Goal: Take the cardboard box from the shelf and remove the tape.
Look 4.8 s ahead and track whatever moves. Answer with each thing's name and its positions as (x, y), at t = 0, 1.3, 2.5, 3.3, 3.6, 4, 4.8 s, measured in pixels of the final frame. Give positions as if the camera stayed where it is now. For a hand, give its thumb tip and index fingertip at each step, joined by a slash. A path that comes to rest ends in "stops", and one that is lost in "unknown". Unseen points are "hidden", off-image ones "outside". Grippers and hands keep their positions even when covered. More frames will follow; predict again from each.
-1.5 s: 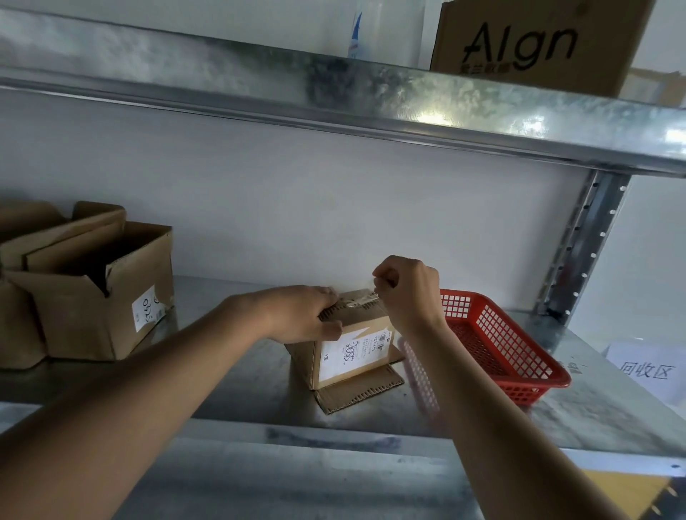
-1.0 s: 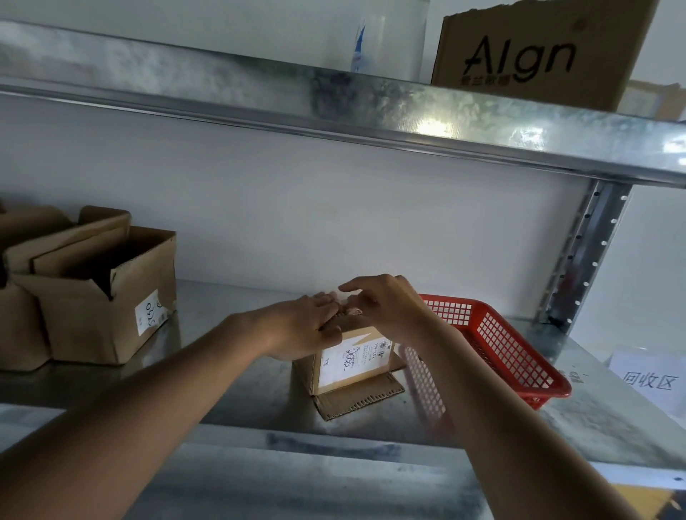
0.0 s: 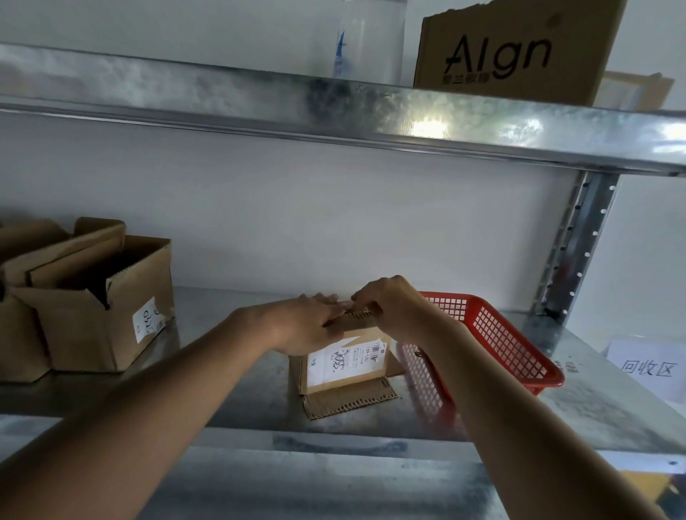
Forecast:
small cardboard box with shipping label: (341, 356) (341, 353) (364, 347) (379, 349) (372, 351) (351, 345) (327, 334)
strip of clear tape: (349, 308) (372, 304) (437, 336) (446, 350) hidden hidden hidden
left hand: (343, 324)/(353, 303) (362, 334)/(363, 318) (398, 325)/(392, 300) (415, 328)/(411, 302) (406, 338)/(400, 318) (368, 340)/(334, 301) (314, 347)/(301, 314)
right hand: (372, 304)/(353, 309) (380, 308)/(372, 294) (427, 294)/(426, 289) (431, 307)/(426, 304) (408, 311)/(400, 312) (385, 282)/(379, 310) (338, 317)/(345, 276)

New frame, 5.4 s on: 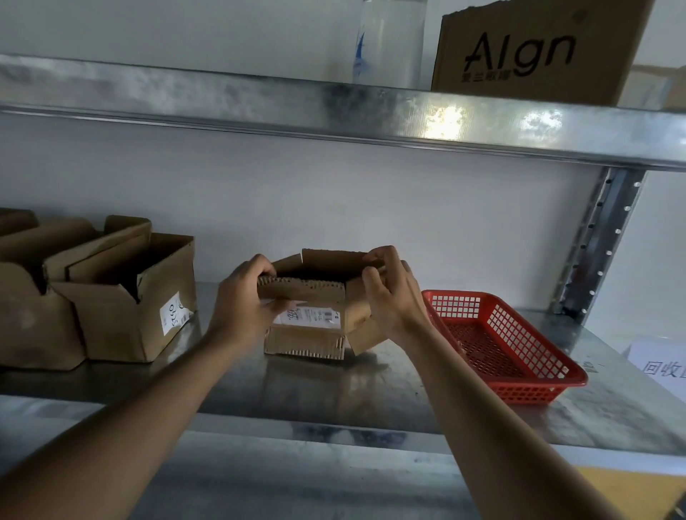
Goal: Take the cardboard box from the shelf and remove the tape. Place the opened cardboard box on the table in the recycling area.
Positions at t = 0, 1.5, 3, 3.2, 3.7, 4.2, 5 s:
small cardboard box with shipping label: (316, 306) (317, 366) (350, 385) (385, 411) outside outside outside
left hand: (295, 304)/(275, 284) (311, 361)/(311, 339) (304, 390)/(305, 363) (338, 411)/(333, 367) outside/(555, 503) outside outside
right hand: (368, 269)/(366, 261) (319, 366)/(320, 344) (373, 399)/(401, 366) (418, 445)/(460, 397) outside outside outside

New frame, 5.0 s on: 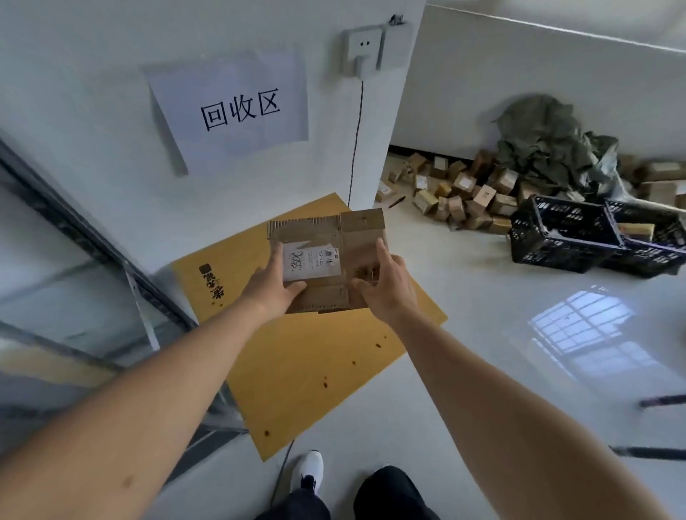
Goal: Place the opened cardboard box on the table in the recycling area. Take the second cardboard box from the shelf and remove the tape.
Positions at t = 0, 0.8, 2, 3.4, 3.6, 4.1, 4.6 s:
small cardboard box with shipping label: (327, 262) (282, 261) (276, 261) hidden hidden hidden hidden
left hand: (306, 281)/(279, 239) (285, 258)/(253, 242) (274, 261)/(265, 242) (266, 373)/(180, 354) outside unknown
right hand: (354, 276)/(384, 235) (317, 243)/(319, 215) (300, 249)/(290, 237) (295, 350)/(237, 297) outside/(57, 504) unknown

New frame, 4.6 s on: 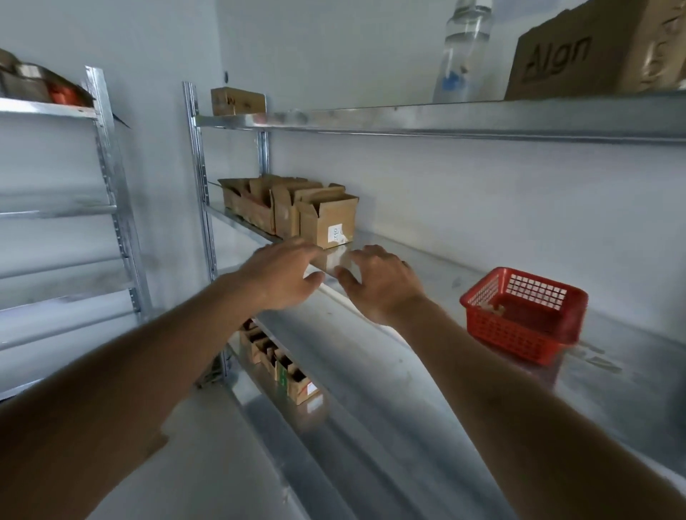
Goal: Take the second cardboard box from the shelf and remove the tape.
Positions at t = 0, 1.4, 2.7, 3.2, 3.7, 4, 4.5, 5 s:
narrow cardboard box with small white sticker: (328, 219) (332, 223) (368, 226) (386, 267) (390, 265) stops
left hand: (323, 273)/(326, 250) (301, 227)/(304, 224) (354, 208)/(364, 191) (369, 253)/(382, 237) (381, 253)/(396, 240) (381, 254)/(394, 241) (381, 254)/(395, 241) (392, 256)/(403, 243)
right hand: (340, 265)/(348, 259) (323, 219)/(317, 211) (361, 221)/(361, 222) (390, 256)/(388, 272) (382, 254)/(386, 253) (401, 257)/(397, 253) (401, 261)/(398, 261) (407, 253)/(400, 250)

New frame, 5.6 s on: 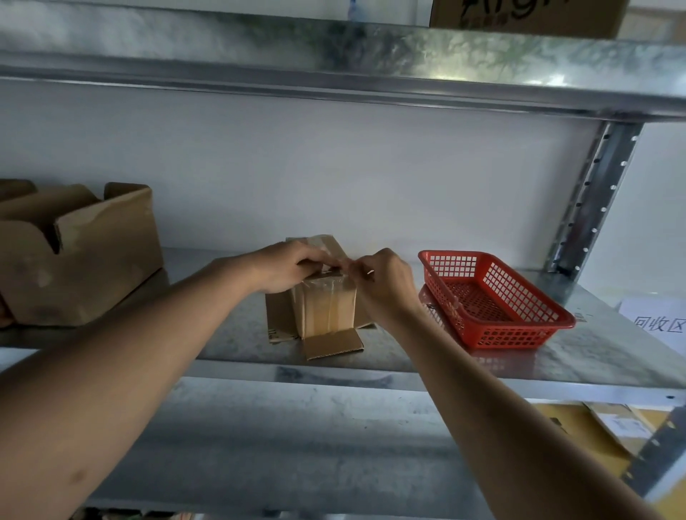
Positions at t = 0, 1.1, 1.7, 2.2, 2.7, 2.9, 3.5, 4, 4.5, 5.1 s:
narrow cardboard box with small white sticker: (320, 295) (310, 299) (307, 298) (307, 298) (306, 298) (306, 298) (306, 297) (305, 298) (303, 298) (293, 300)
strip of clear tape: (325, 274) (339, 273) (343, 275) (335, 276) (340, 271) (334, 273) (335, 272) (332, 273) (331, 271) (337, 277)
left hand: (319, 265)/(342, 268) (327, 258)/(340, 255) (329, 260)/(341, 255) (327, 255)/(340, 254) (328, 259)/(339, 255) (327, 260)/(335, 254) (327, 259)/(338, 255) (328, 256)/(338, 251) (328, 256)/(340, 254) (322, 257)/(329, 241)
right hand: (345, 265)/(349, 280) (356, 271)/(361, 258) (342, 268)/(350, 278) (334, 281)/(338, 292) (355, 272)/(351, 268) (347, 273)/(337, 260) (343, 262)/(343, 260) (334, 272)/(330, 269) (340, 267)/(341, 284) (342, 277)/(341, 276)

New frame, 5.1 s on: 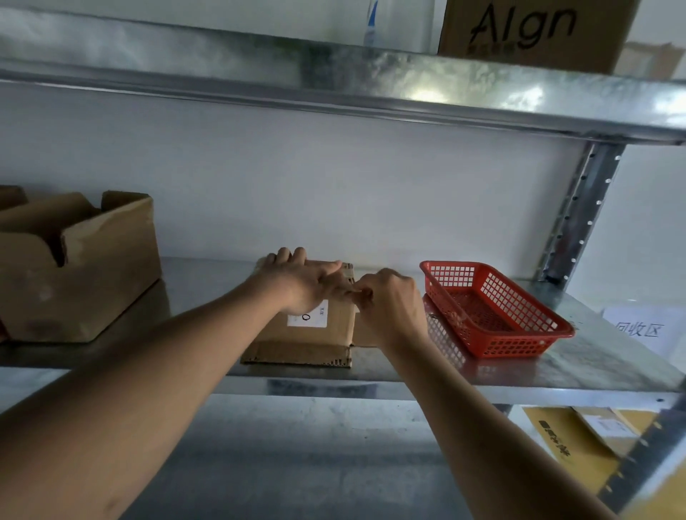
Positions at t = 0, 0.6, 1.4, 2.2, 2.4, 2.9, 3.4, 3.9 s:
narrow cardboard box with small white sticker: (304, 312) (311, 310) (388, 304) (377, 319) (377, 321) (381, 318) (387, 319) (390, 319)
strip of clear tape: (349, 289) (371, 292) (469, 313) hidden hidden hidden hidden hidden
left hand: (334, 269)/(338, 253) (349, 272)/(346, 257) (427, 266)/(409, 260) (371, 261)/(341, 268) (380, 268)/(379, 260) (414, 273)/(383, 256) (419, 273)/(391, 274) (418, 272)/(382, 284)
right hand: (355, 289)/(353, 288) (383, 291)/(370, 279) (483, 296)/(476, 299) (409, 320)/(397, 283) (412, 315)/(405, 283) (432, 287)/(418, 288) (438, 293)/(430, 289) (435, 289)/(438, 305)

